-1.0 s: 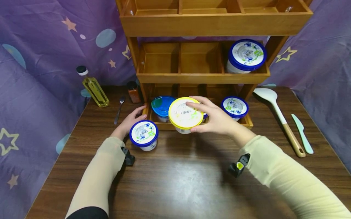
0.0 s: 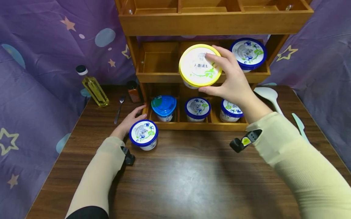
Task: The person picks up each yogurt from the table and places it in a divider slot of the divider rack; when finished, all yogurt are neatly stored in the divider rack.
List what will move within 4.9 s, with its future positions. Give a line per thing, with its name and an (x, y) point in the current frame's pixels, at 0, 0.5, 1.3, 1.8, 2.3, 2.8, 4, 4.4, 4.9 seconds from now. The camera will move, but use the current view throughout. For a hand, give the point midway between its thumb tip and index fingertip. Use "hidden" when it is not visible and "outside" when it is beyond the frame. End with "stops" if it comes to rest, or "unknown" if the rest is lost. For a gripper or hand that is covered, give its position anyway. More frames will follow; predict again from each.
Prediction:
yellow-lidded yogurt cup: (200, 66) (203, 55) (201, 55) stops
right hand: (207, 75) (209, 66) (207, 65) (207, 63) (206, 63) (211, 70) (176, 122) (163, 132) (153, 136)

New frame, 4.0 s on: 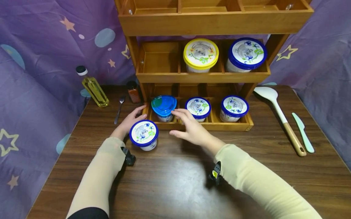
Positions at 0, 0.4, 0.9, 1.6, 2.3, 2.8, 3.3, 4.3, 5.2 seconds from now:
blue-lidded yogurt cup: (144, 135) (144, 135) (144, 135) (144, 134) (142, 133) (142, 124) (144, 109) (152, 72) (153, 55)
right hand: (176, 122) (163, 132) (154, 136) (149, 138) (149, 136) (150, 128) (153, 112) (161, 78) (162, 65)

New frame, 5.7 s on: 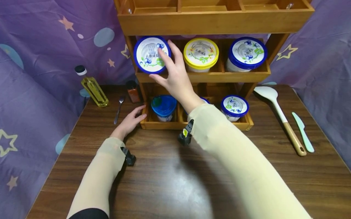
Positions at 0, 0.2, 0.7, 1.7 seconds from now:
right hand: (160, 64) (159, 63) (161, 61) (165, 71)

